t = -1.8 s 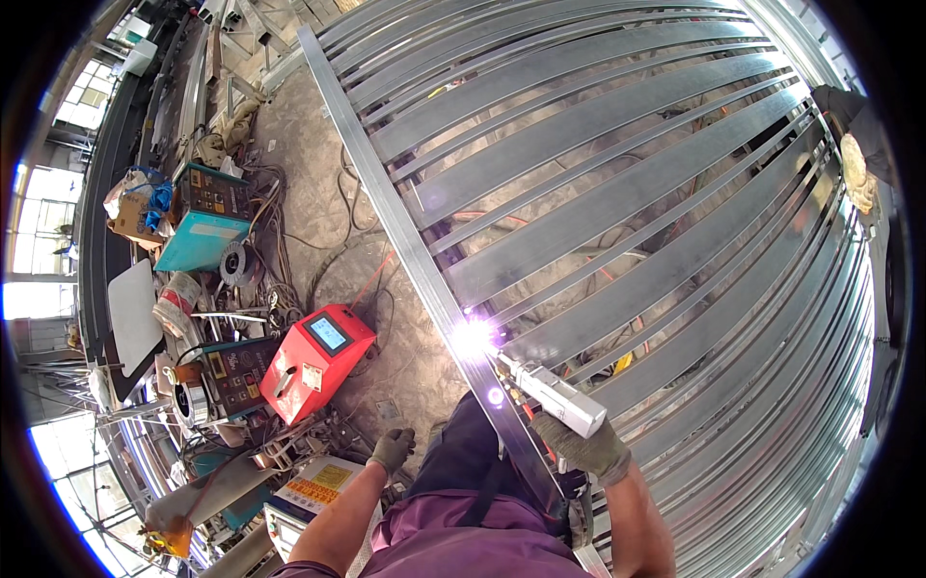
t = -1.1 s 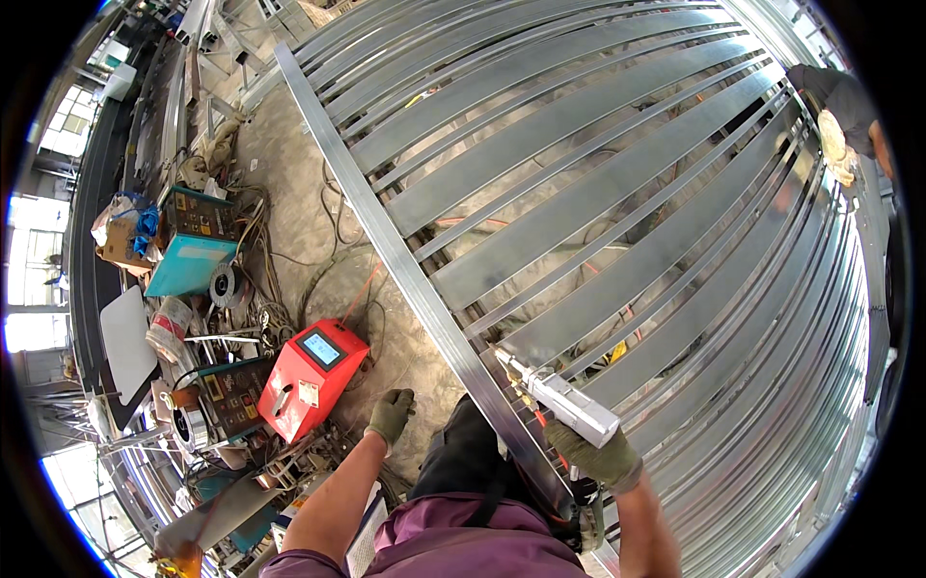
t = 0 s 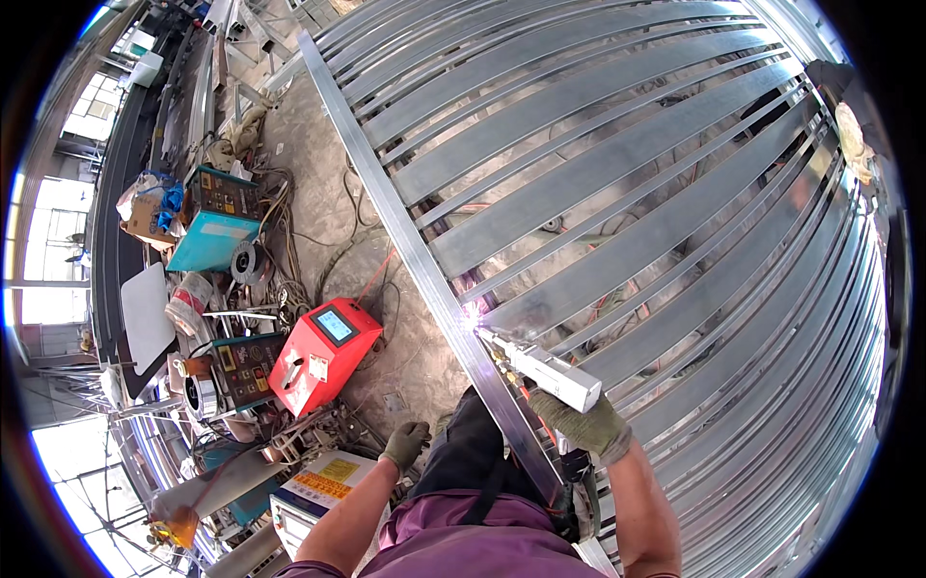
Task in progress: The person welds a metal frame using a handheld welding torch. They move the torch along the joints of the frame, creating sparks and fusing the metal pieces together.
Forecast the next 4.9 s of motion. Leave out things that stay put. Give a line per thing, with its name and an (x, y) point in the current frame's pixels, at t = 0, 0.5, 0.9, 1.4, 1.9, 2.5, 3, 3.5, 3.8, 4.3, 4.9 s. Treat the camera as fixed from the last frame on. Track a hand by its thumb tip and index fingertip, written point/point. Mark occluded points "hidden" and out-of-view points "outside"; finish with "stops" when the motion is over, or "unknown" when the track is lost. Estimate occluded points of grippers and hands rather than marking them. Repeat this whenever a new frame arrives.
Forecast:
right hand: (531, 406)/(529, 381) (531, 409)/(530, 382) (531, 408)/(530, 383) (531, 412)/(530, 383) (532, 415)/(531, 383) (534, 412)/(534, 382) (533, 414)/(533, 388) (535, 419)/(533, 389) stops

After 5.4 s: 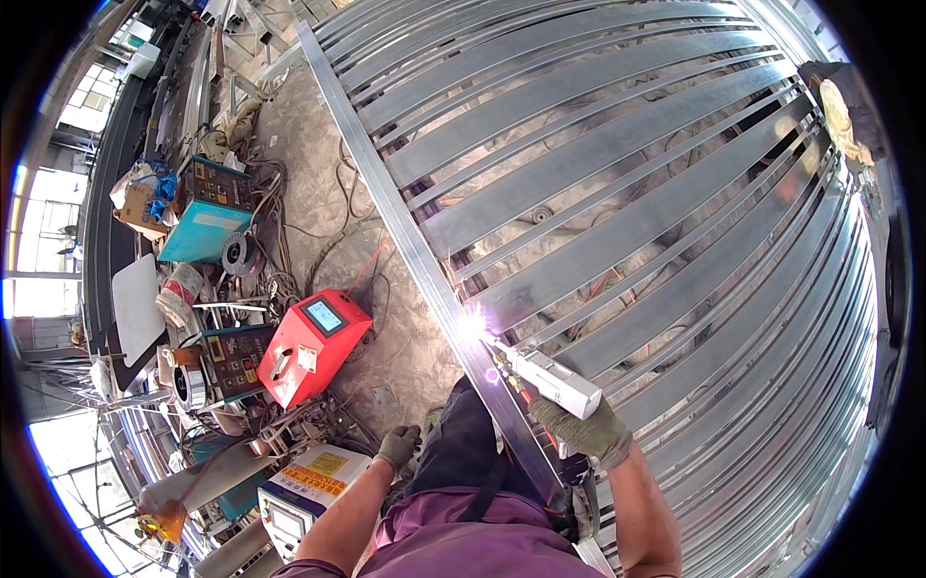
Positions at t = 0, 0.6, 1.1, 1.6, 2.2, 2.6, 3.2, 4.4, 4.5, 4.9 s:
silver handheld welding torch: (554, 381) (556, 384) (556, 387) (557, 390) (558, 391) (558, 392) (565, 405) (553, 377) stops
left hand: (417, 427)/(420, 432) (418, 426)/(422, 434) (419, 425)/(423, 433) (420, 426)/(423, 434) (420, 427)/(424, 435) (421, 428)/(424, 435) (422, 428)/(424, 435) (478, 385)/(478, 377) (477, 382)/(480, 380) (476, 386)/(478, 384)
right hand: (534, 415)/(534, 385) (534, 416)/(534, 385) (534, 415)/(533, 383) (536, 421)/(536, 387) (536, 422)/(536, 391) (538, 424)/(536, 395) (542, 435)/(546, 407) (532, 410)/(531, 379) stops

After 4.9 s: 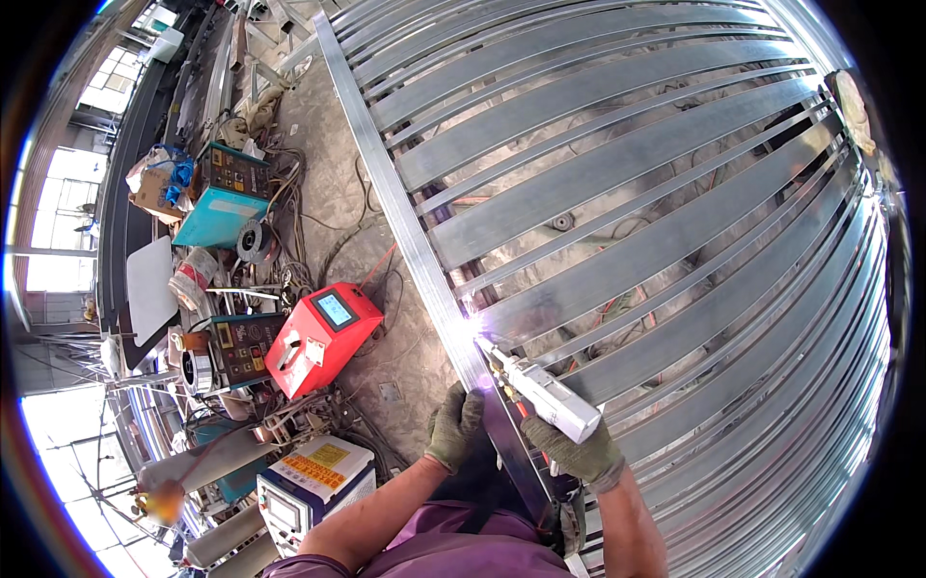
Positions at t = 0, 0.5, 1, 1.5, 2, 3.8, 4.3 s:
right hand: (527, 431)/(530, 403) (528, 436)/(530, 407) (527, 438)/(531, 407) (531, 438)/(532, 406) (528, 441)/(532, 411) (551, 439)/(536, 413) (531, 450)/(535, 423)

